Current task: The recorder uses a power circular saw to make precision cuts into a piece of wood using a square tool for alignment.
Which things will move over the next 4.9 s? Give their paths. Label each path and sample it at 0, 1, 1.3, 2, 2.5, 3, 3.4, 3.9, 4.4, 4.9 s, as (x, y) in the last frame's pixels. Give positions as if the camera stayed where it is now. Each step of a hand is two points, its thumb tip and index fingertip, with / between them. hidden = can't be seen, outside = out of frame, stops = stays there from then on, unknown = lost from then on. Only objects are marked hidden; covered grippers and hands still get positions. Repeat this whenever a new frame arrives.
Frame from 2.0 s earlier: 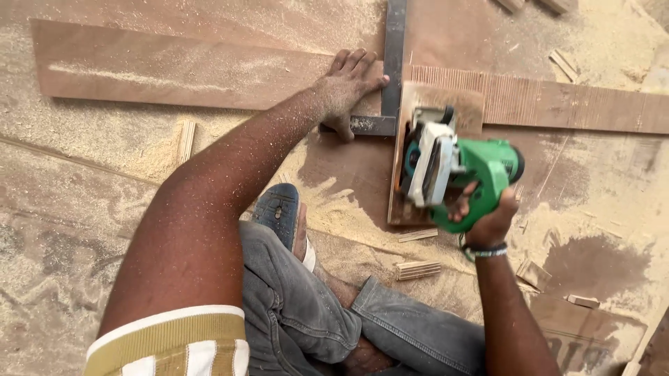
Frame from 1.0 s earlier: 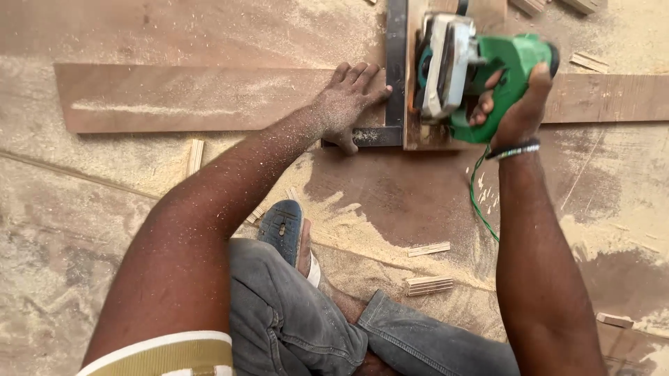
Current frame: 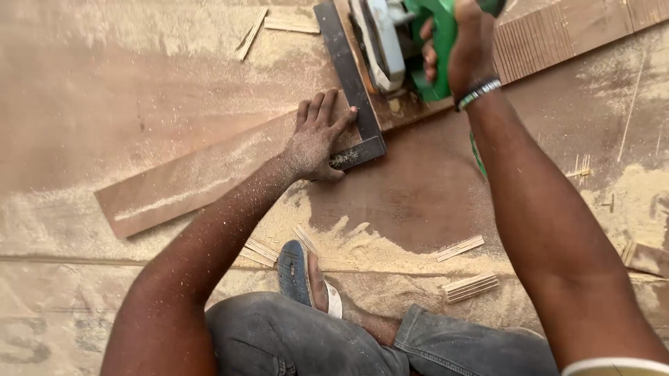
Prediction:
green circular saw: (413, 37) hidden hidden hidden (643, 65) (657, 93) (654, 116) (501, 102) (416, 121) (421, 130)
metal try square: (355, 94) (370, 114) (365, 97) (343, 58) (343, 58) (343, 58) (343, 58) (343, 58) (302, 94) (308, 101)
left hand: (338, 176)/(354, 105) (320, 173)/(337, 99) (333, 172)/(341, 92) (341, 161)/(333, 99) (358, 193)/(339, 153) (316, 149)/(298, 95) (272, 146)/(268, 62) (291, 162)/(274, 83) (321, 165)/(317, 89) (318, 169)/(324, 96)

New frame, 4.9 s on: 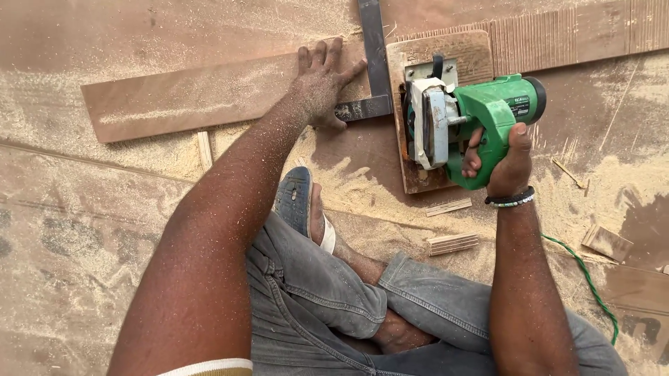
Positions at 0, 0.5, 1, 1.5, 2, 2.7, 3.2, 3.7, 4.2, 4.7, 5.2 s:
green circular saw: (462, 117) (455, 101) (447, 31) (455, 116) (451, 97) (442, 36) (454, 117) (443, 39) (445, 79) (452, 103) (445, 24)
metal try square: (377, 65) (372, 68) (366, 62) (360, 65) (359, 63) (357, 68) (357, 67) (355, 64) (351, 62) (356, 60) (359, 62)
left hand: (341, 135)/(363, 63) (337, 137)/(365, 62) (335, 141)/(366, 66) (334, 140)/(362, 61) (330, 142)/(362, 63) stops
right hand: (530, 124)/(476, 142) (524, 104)/(470, 123) (517, 4)/(466, 38) (521, 123)/(474, 139) (522, 107)/(469, 124) (509, 13)/(460, 49) (524, 123)/(472, 141) (514, 14)/(461, 52) (509, 68)/(463, 97) (520, 108)/(470, 126) outside/(463, 30)

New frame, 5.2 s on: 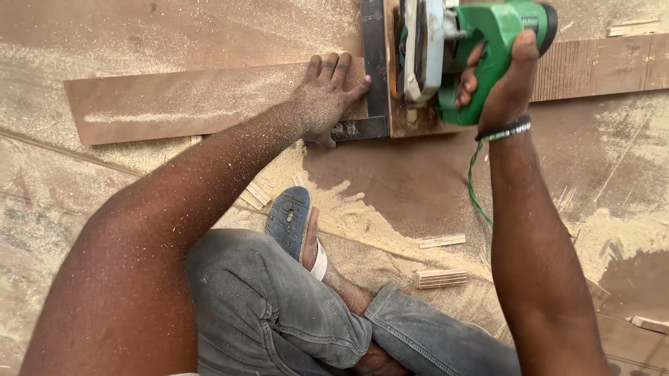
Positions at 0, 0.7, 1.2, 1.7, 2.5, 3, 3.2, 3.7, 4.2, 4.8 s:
green circular saw: (460, 52) (454, 151) (459, 81) (457, 92) (457, 74) (457, 75) (453, 156) (447, 88) (440, 24) (451, 125)
metal try square: (376, 81) (370, 72) (371, 79) (374, 76) (371, 76) (369, 72) (369, 72) (361, 67) (355, 64) (363, 57)
left hand: (325, 152)/(368, 76) (326, 148)/(364, 74) (321, 153)/(365, 75) (326, 149)/(365, 72) (321, 150)/(364, 72) (321, 148)/(361, 69) (322, 147)/(358, 67) (315, 144)/(353, 68) (312, 144)/(349, 65) (317, 137)/(355, 57)
right hand: (533, 33)/(476, 59) (519, 170)/(470, 178) (528, 80)/(472, 101) (524, 84)/(472, 106) (529, 70)/(473, 95) (525, 67)/(469, 91) (518, 166)/(468, 175) (517, 95)/(460, 111) (505, 3)/(451, 35) (518, 143)/(465, 154)

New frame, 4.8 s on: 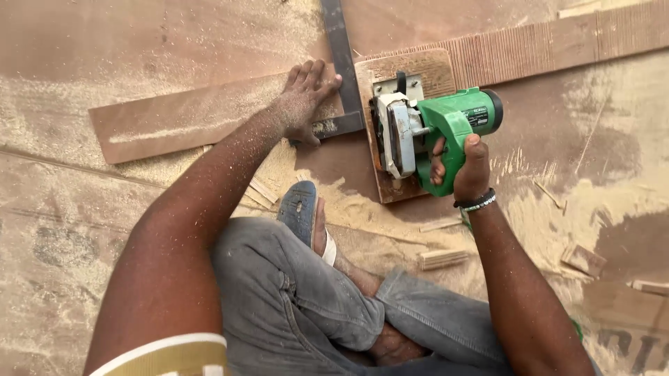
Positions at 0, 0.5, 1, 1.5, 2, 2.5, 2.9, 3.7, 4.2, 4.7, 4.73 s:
green circular saw: (423, 127) (419, 60) (422, 141) (418, 99) (410, 51) (417, 135) (406, 90) (423, 147) (409, 91) (405, 81) (408, 89)
metal try square: (347, 79) (351, 85) (347, 86) (347, 87) (349, 90) (338, 85) (343, 94) (343, 87) (337, 90) (339, 90) (341, 87)
left hand: (313, 151)/(341, 79) (312, 153)/(345, 80) (314, 153)/(338, 82) (314, 156)/(340, 85) (315, 157)/(342, 89) (313, 155)/(333, 87) (311, 159)/(336, 93) (315, 156)/(331, 86) stops
right hand: (479, 137)/(440, 152) (474, 36)/(432, 61) (468, 139)/(436, 155) (472, 98)/(433, 117) (460, 33)/(424, 59) (471, 138)/(434, 155) (458, 83)/(422, 104) (465, 155)/(433, 171) (456, 84)/(419, 107) (452, 68)/(418, 94) (457, 82)/(422, 106)

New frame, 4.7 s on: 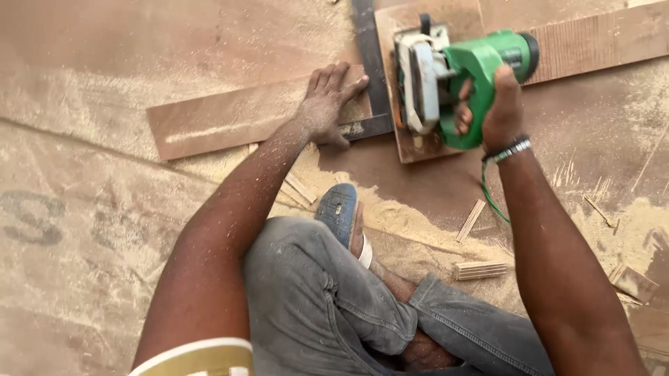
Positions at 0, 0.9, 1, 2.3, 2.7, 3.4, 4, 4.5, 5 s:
green circular saw: (450, 78) (462, 145) (464, 142) (453, 85) (435, 40) (469, 167) (449, 138) (434, 108) (427, 16)
metal try square: (376, 79) (373, 92) (373, 92) (372, 83) (371, 77) (375, 89) (361, 84) (357, 81) (358, 65)
left hand: (342, 153)/(365, 81) (357, 156)/(371, 84) (357, 156)/(371, 84) (356, 151)/(369, 79) (358, 148)/(369, 73) (343, 158)/(346, 84) (331, 149)/(348, 85) (329, 148)/(351, 84) (323, 144)/(346, 78)
right hand: (507, 68)/(464, 96) (532, 162)/(486, 173) (533, 159)/(486, 172) (522, 79)/(474, 101) (508, 6)/(465, 36) (533, 162)/(483, 176) (503, 143)/(463, 160) (494, 100)/(453, 119) outside/(432, 27)

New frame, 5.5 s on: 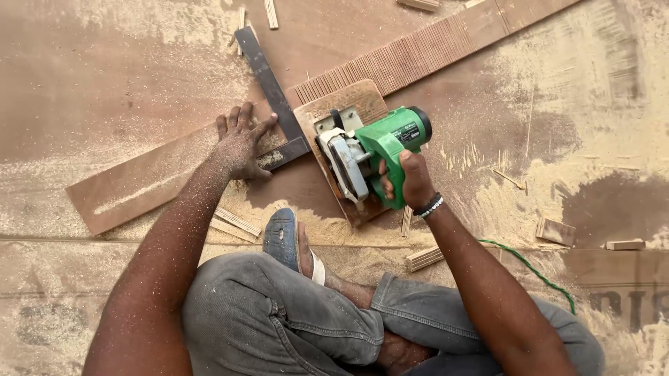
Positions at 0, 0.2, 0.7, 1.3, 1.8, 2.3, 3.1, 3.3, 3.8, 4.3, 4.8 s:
green circular saw: (364, 151) (356, 138) (352, 60) (491, 143) (527, 114) (503, 157) (540, 255) stops
metal try square: (281, 109) (279, 109) (291, 102) (286, 124) (272, 138) stops
long grooved wooden plank: (429, 50) (429, 50) (429, 50) (429, 50) (429, 50) (429, 50) (429, 50) (429, 50) (417, 99) (431, 125) (396, 115)
left hand: (268, 183)/(276, 119) (266, 184)/(275, 120) (264, 180)/(280, 114) (265, 185)/(272, 123) (295, 184)/(281, 142) (265, 187)/(238, 123) (255, 211)/(240, 154) (261, 212)/(252, 155) (240, 204)/(240, 146) (223, 227)/(195, 174) outside/(186, 361)
right hand: (407, 150)/(385, 173) (399, 134)/(375, 157) (373, 49)/(349, 79) (539, 134)/(525, 134) (506, 144)/(508, 122) (494, 122)/(472, 119) (350, 168)/(364, 123) (352, 130)/(370, 85) (351, 115)/(370, 86) (380, 145)/(399, 106) (409, 185)/(414, 152)

